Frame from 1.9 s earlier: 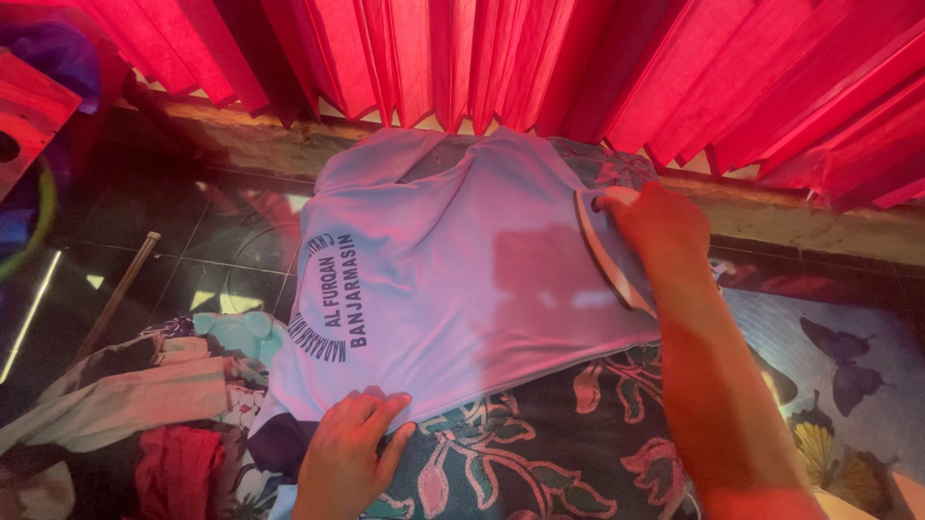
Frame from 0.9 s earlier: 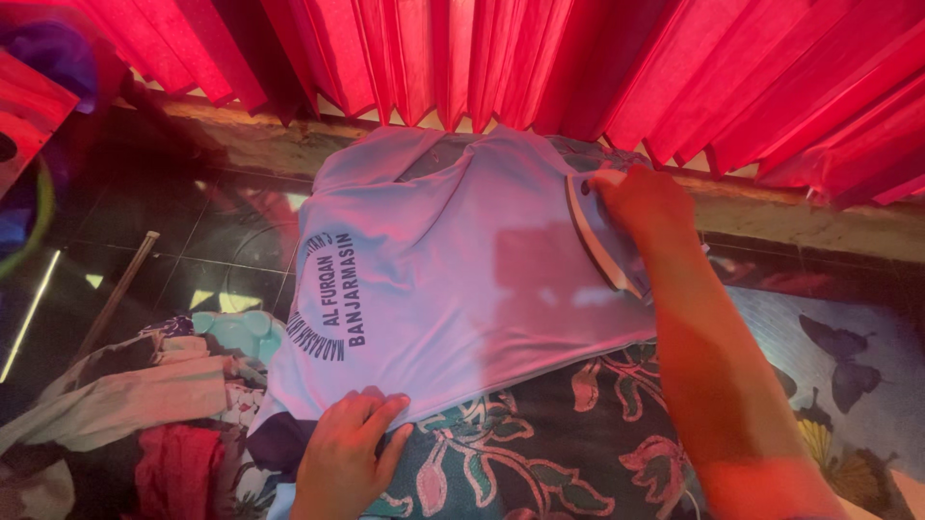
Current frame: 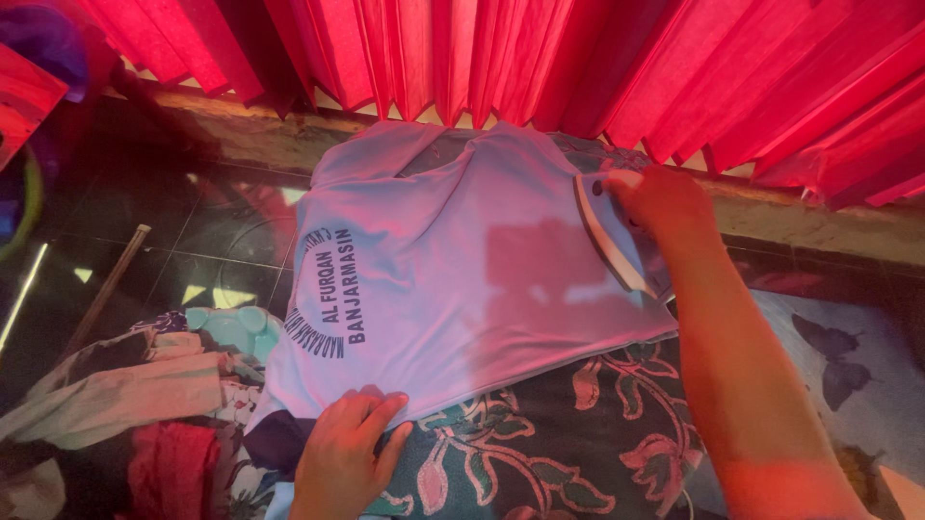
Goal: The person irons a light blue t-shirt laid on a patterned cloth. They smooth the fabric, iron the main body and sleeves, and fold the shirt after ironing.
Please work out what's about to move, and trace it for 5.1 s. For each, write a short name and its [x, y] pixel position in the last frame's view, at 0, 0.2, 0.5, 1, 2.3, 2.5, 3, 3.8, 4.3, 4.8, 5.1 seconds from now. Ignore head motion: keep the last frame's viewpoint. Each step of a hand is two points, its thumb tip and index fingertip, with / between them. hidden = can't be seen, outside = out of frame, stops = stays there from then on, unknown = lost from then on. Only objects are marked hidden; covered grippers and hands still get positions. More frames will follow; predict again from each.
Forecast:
blue and white iron: [619, 233] [620, 243] [627, 278] [588, 258] [575, 255] [550, 280] [552, 290] [494, 305] [484, 300] [484, 280] [464, 309]
left hand: [407, 430]/[400, 398] [407, 430]/[401, 399] [407, 432]/[401, 398] [409, 429]/[401, 397] [410, 426]/[400, 397] [410, 426]/[400, 397] [408, 430]/[400, 398] [399, 427]/[391, 398] [401, 427]/[391, 397] [396, 424]/[387, 408] [395, 431]/[385, 417]
right hand: [609, 182]/[627, 192] [614, 201]/[639, 209] [614, 255]/[647, 237] [560, 222]/[602, 208] [546, 238]/[560, 216] [521, 273]/[543, 246] [521, 274]/[559, 258] [465, 308]/[493, 284] [451, 303]/[479, 272] [447, 268]/[481, 247] [430, 320]/[457, 287]

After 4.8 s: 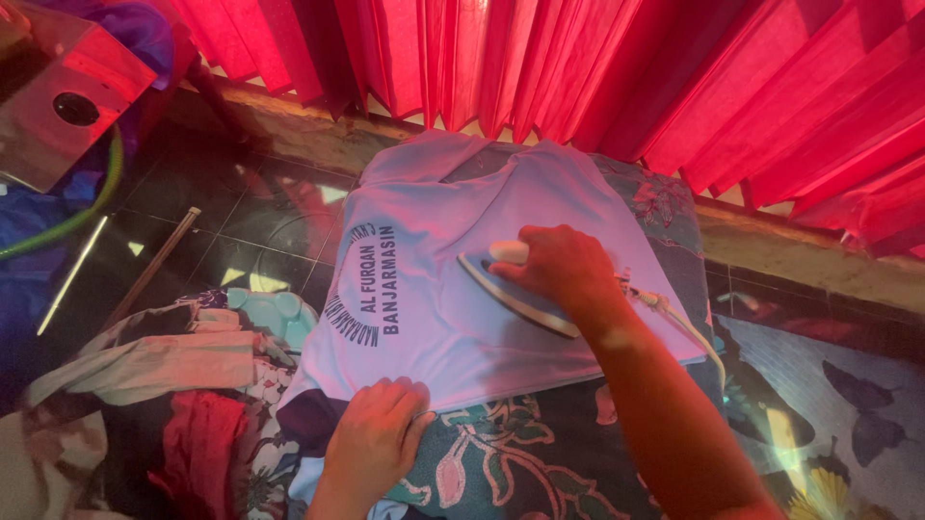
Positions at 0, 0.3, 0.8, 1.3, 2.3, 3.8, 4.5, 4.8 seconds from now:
blue and white iron: [525, 287] [504, 313] [497, 312] [496, 297] [453, 357] [423, 359] [458, 336] [500, 343]
left hand: [430, 417]/[423, 401] [428, 423]/[421, 409] [415, 411]/[413, 397] [313, 338]/[318, 336] [255, 335]/[251, 330] [369, 460]/[369, 441] [365, 451]/[355, 432] [387, 444]/[375, 417]
right hand: [491, 272]/[524, 256] [471, 321]/[499, 291] [468, 323]/[491, 293] [457, 281]/[495, 263] [426, 392]/[438, 346] [389, 379]/[411, 339] [430, 357]/[450, 322] [475, 365]/[501, 328]

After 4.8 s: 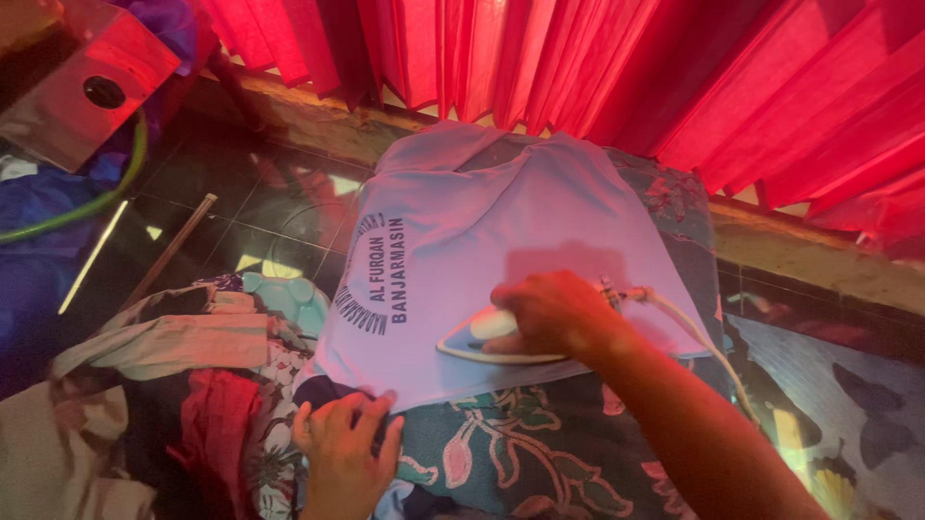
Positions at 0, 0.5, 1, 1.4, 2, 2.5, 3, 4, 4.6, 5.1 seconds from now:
blue and white iron: [513, 331] [572, 318] [513, 354] [445, 363] [569, 327] [640, 322] [565, 345] [619, 335] [599, 279] [508, 324]
left hand: [401, 425]/[390, 398] [440, 413]/[437, 393] [400, 401]/[390, 377] [360, 410]/[332, 370] [443, 404]/[421, 355] stops
right hand: [488, 351]/[514, 316] [545, 333]/[568, 301] [493, 382]/[511, 344] [419, 397]/[429, 351] [549, 349]/[565, 315] [621, 340]/[637, 303] [546, 374]/[564, 337] [600, 365]/[618, 327] [568, 259]/[601, 241] [477, 336]/[511, 302]

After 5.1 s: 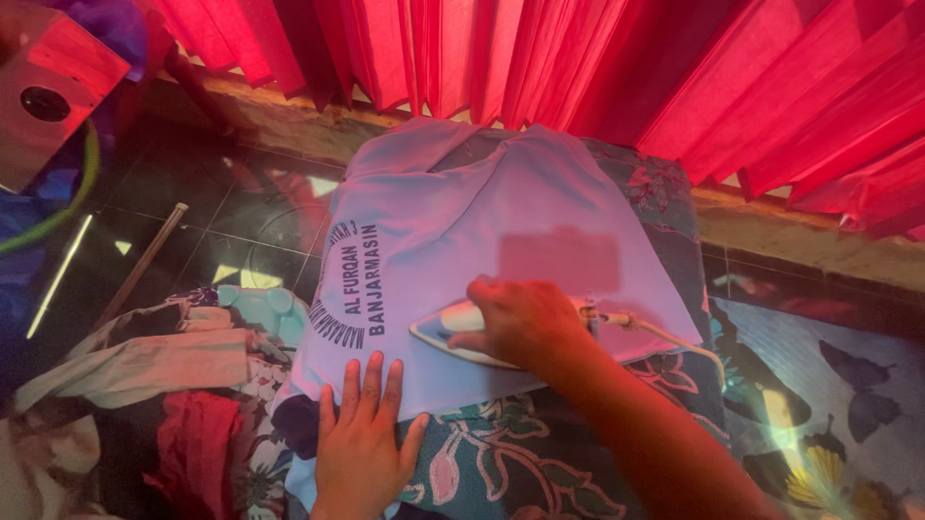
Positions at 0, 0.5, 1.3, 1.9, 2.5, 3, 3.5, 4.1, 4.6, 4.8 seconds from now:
blue and white iron: [484, 332] [529, 251] [435, 310] [538, 296] [564, 290] [559, 230] [530, 260] [522, 297] [623, 256] [616, 284]
right hand: [452, 346]/[486, 308] [492, 228]/[530, 208] [393, 319]/[424, 287] [504, 280]/[537, 258] [531, 283]/[558, 254] [531, 197]/[569, 185] [497, 241]/[530, 223] [493, 292]/[515, 262] [597, 227]/[636, 211] [590, 265]/[620, 236]

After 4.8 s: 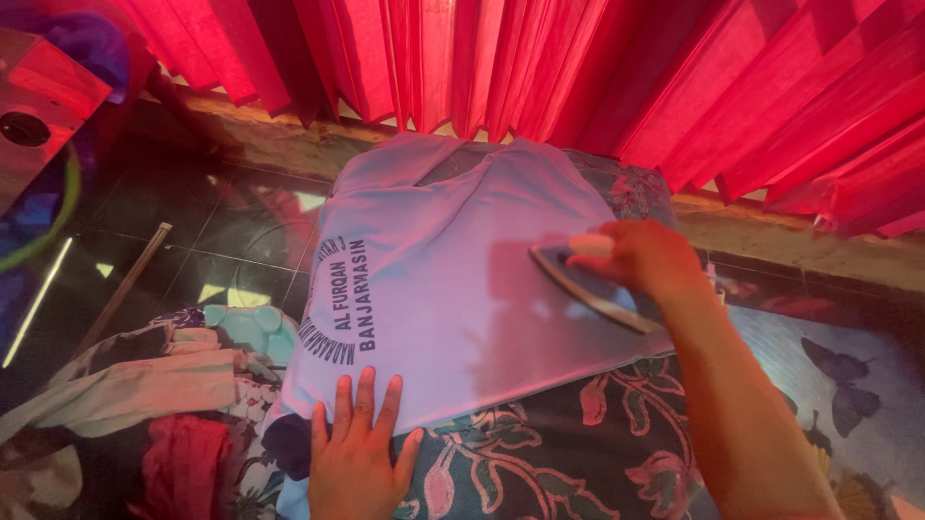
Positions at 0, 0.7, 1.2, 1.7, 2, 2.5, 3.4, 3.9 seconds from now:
blue and white iron: [600, 282] [640, 311] [514, 354] [510, 307] [483, 344] [453, 302] [419, 336] [450, 285]
left hand: [417, 431]/[394, 373] [416, 429]/[390, 375] [413, 430]/[371, 373] [412, 428]/[344, 371] [411, 428]/[342, 371] [409, 428]/[335, 373] [401, 422]/[313, 381] [405, 425]/[328, 376]
right hand: [573, 265]/[602, 235] [631, 331]/[629, 291] [498, 382]/[520, 343] [475, 300]/[511, 279] [457, 364]/[484, 327] [415, 297]/[449, 274] [382, 353]/[407, 312] [410, 283]/[442, 259]

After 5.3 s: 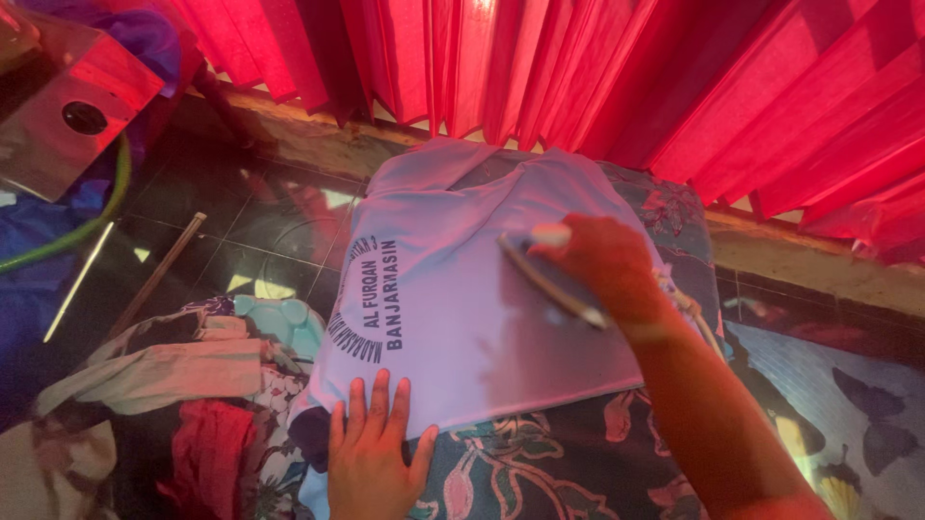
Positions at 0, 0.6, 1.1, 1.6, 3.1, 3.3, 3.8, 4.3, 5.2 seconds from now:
blue and white iron: [559, 274] [508, 323] [511, 316] [603, 270] [543, 366] [513, 383] [594, 359] [489, 369] [442, 394]
left hand: [431, 430]/[402, 383] [432, 431]/[402, 382] [431, 430]/[402, 383] [433, 431]/[405, 383] [425, 431]/[402, 385] [420, 429]/[399, 384] [418, 432]/[385, 380] [411, 435]/[379, 380] [366, 453]/[328, 404]
right hand: [533, 254]/[568, 241] [478, 324]/[508, 299] [480, 313]/[510, 288] [577, 246]/[615, 229] [525, 394]/[548, 356] [489, 415]/[511, 371] [577, 389]/[597, 348] [463, 393]/[483, 351] [414, 432]/[433, 384]

